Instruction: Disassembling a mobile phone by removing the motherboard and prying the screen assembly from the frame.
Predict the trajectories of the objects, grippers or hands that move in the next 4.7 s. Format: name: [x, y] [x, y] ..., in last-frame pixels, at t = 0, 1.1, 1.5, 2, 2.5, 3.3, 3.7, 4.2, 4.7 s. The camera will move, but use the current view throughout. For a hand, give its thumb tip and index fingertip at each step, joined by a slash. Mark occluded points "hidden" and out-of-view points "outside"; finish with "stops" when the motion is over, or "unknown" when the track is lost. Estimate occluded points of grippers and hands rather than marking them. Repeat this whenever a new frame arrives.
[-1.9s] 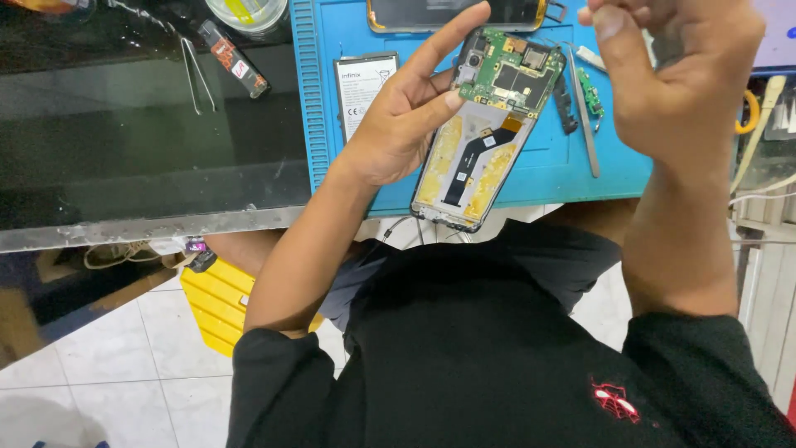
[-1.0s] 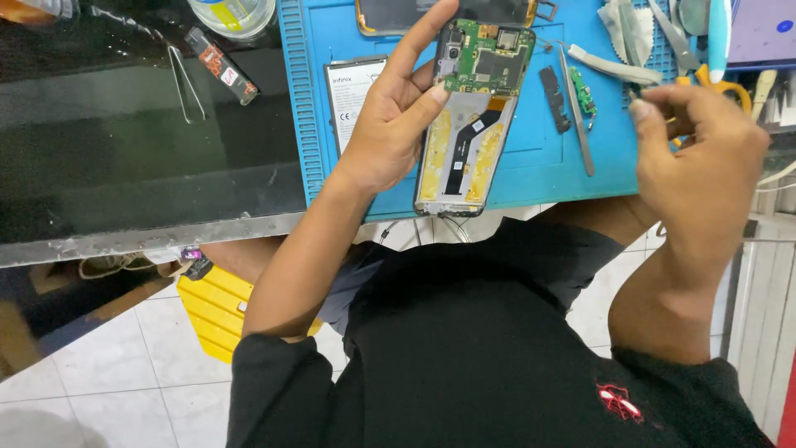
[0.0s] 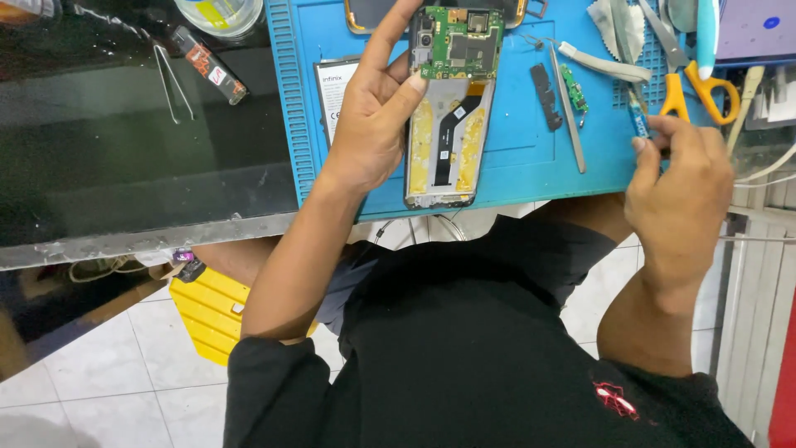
phone frame with screen assembly: [451, 107] [459, 124] [458, 123] [458, 123] [458, 124] [454, 139] stops
green motherboard: [458, 44] [471, 65] [470, 64] [470, 65] [470, 65] [472, 84] stops
blue precision screwdriver: [638, 119] [597, 84] [597, 82] [598, 82] [596, 82] [553, 79] [549, 80] [558, 76] [557, 74]
left hand: [423, 76]/[412, 2] [436, 91]/[438, 9] [449, 93]/[441, 11] [449, 93]/[442, 12] [448, 95]/[444, 14] [449, 109]/[453, 30] stops
right hand: [648, 140]/[653, 120] [569, 76]/[574, 61] [569, 72]/[573, 57] [569, 74]/[574, 57] [566, 75]/[570, 56] [555, 78]/[544, 65] [547, 79]/[540, 75] [534, 79]/[570, 74] [536, 83]/[563, 70]

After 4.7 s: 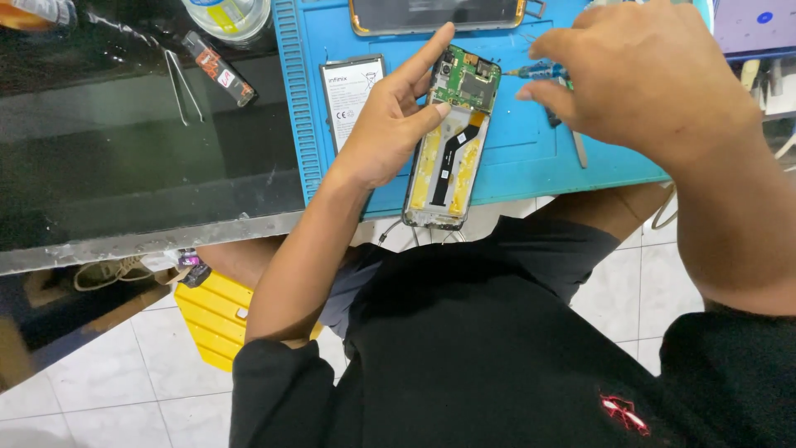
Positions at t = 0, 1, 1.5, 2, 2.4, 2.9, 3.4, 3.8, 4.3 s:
phone frame with screen assembly: [451, 136] [450, 132] [453, 129] [432, 99] [417, 90] [418, 90] [433, 86] [463, 104] [471, 92]
green motherboard: [468, 81] [465, 78] [466, 73] [429, 32] [405, 21] [405, 21] [421, 19] [471, 49] [476, 56]
blue precision screwdriver: [555, 72] [551, 69] [560, 60] [576, 108] [597, 97] [623, 84] [646, 72] [651, 69] [660, 62]
left hand: [448, 109]/[451, 31] [444, 105]/[445, 26] [442, 103]/[440, 21] [409, 73]/[383, 2] [382, 64]/outside [384, 65]/outside [408, 62]/outside [447, 95]/[424, 8] [456, 102]/[419, 16]
right hand: [535, 81]/[560, 68] [541, 81]/[554, 42] [561, 63]/[557, 43] [566, 118]/[567, 92] [561, 130]/[526, 91] [567, 140]/[533, 98] [642, 88]/[658, 55] [544, 82]/[565, 54] [496, 97]/outside

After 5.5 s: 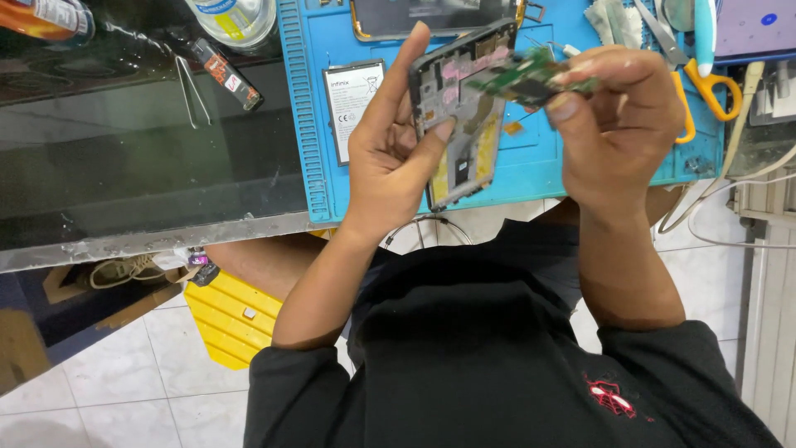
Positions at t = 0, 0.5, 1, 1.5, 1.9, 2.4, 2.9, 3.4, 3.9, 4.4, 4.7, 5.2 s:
phone frame with screen assembly: [464, 115] [398, 113] [371, 114] [356, 119] [282, 132] [279, 144] [290, 141] [296, 142] stops
green motherboard: [529, 81] [518, 113] [518, 125] [512, 130] [559, 108] [604, 102] [575, 86] [551, 94] [535, 106] [512, 135] [494, 156] [471, 157]
thin black antenna cable: hidden hidden hidden hidden hidden hidden [520, 139] [515, 170] [527, 189] hidden hidden hidden
left hand: [448, 122]/[413, 39] [386, 116]/[321, 42] [349, 116]/[278, 44] [331, 126]/[260, 59] [268, 127]/[156, 47] [261, 120]/[208, 51] [264, 120]/[239, 65] [280, 124]/[240, 65] [291, 127]/[246, 72] [297, 134]/[262, 82] [305, 136]/[290, 104] [446, 173]/[447, 171]
right hand: [562, 88]/[596, 81] [540, 121]/[564, 134] [545, 141]/[550, 159] [539, 147]/[545, 164] [571, 125]/[596, 136] [626, 116]/[659, 113] [598, 108]/[633, 82] [584, 109]/[587, 77] [574, 117]/[578, 82] [535, 154]/[551, 157] [521, 173]/[524, 190] [487, 179]/[487, 197]

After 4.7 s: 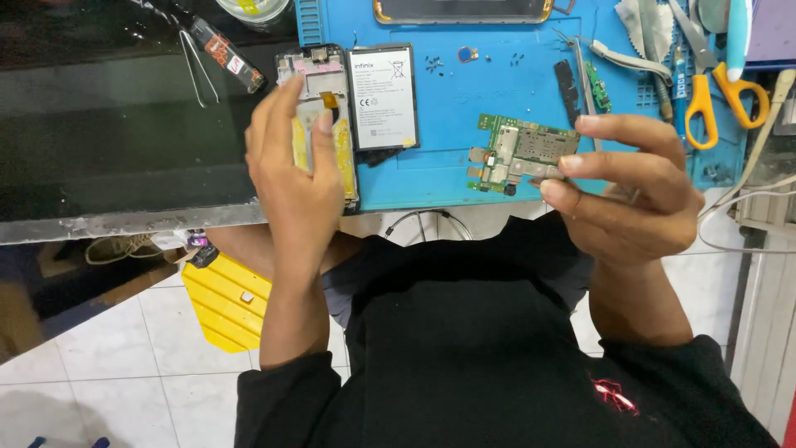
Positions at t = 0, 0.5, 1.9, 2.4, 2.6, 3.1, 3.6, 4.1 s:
green motherboard: [524, 154] [500, 153] [481, 141] [429, 125] [416, 117] [429, 127] [442, 138] [461, 140]
left hand: [325, 121]/[311, 87] [473, 169]/[473, 166] [479, 159]/[494, 131] [426, 140]/[441, 116] [424, 145]/[427, 126] [437, 158]/[436, 123] [445, 167]/[419, 186] [463, 172]/[448, 141]
right hand: [550, 174]/[552, 191] [514, 177]/[513, 196] [494, 208]/[506, 203] [633, 86]/[645, 89] [671, 87]/[675, 73] [663, 109]/[665, 66] [651, 99]/[670, 60] [572, 140]/[571, 107]

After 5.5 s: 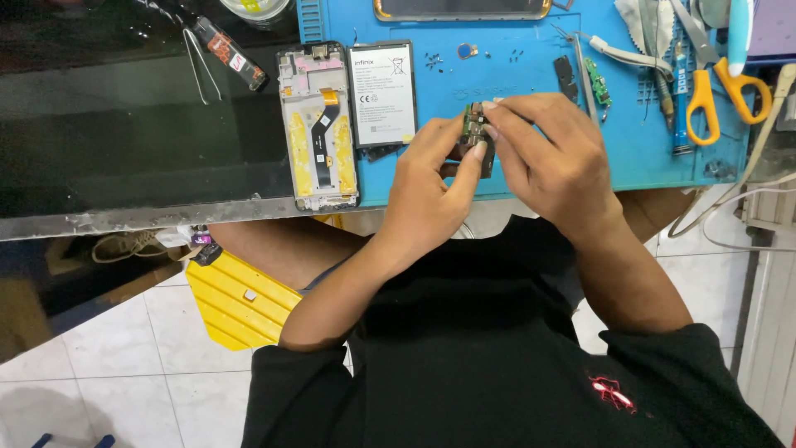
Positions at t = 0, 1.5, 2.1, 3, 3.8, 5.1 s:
green motherboard: [475, 137] [484, 110] [462, 101] [481, 107] [483, 107] [465, 104]
left hand: [477, 149]/[484, 109] [480, 130]/[486, 100] [458, 116]/[455, 86] [473, 121]/[468, 89] [483, 122]/[485, 95] [459, 119]/[450, 90]
right hand: [495, 120]/[489, 107] [494, 103]/[503, 103] [531, 76]/[542, 78] [519, 83]/[526, 74] [491, 92]/[500, 92] [582, 40]/[598, 41]

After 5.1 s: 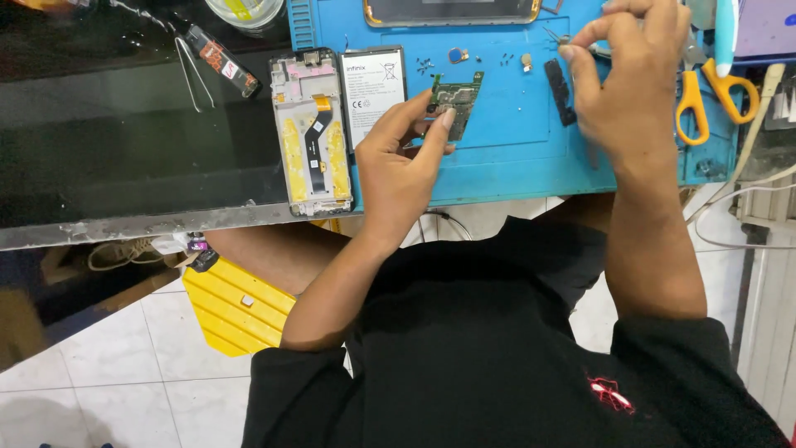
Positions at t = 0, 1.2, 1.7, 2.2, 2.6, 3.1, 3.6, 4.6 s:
phone frame with screen assembly: [311, 133] [311, 133] [311, 133] [311, 133] [311, 133] [307, 129] [304, 129] [364, 91]
green motherboard: [454, 106] [487, 115] [497, 128] [642, 64] [634, 12] [618, 8] [613, 13] [609, 17]
small camera module: [563, 41] [536, 43] stops
left hand: [449, 121]/[439, 92] [462, 136]/[452, 110] [466, 145]/[462, 120] [350, 137]/[263, 104] [352, 142]/[271, 101] [344, 140]/[250, 97] [326, 140]/[256, 96] [359, 102]/[348, 80]
right hand: [570, 41]/[586, 42] [510, 122]/[515, 101] [507, 136]/[503, 107] [643, 61]/[679, 31] [649, 1]/outside outside [641, 6]/outside [440, 182]/[438, 127]

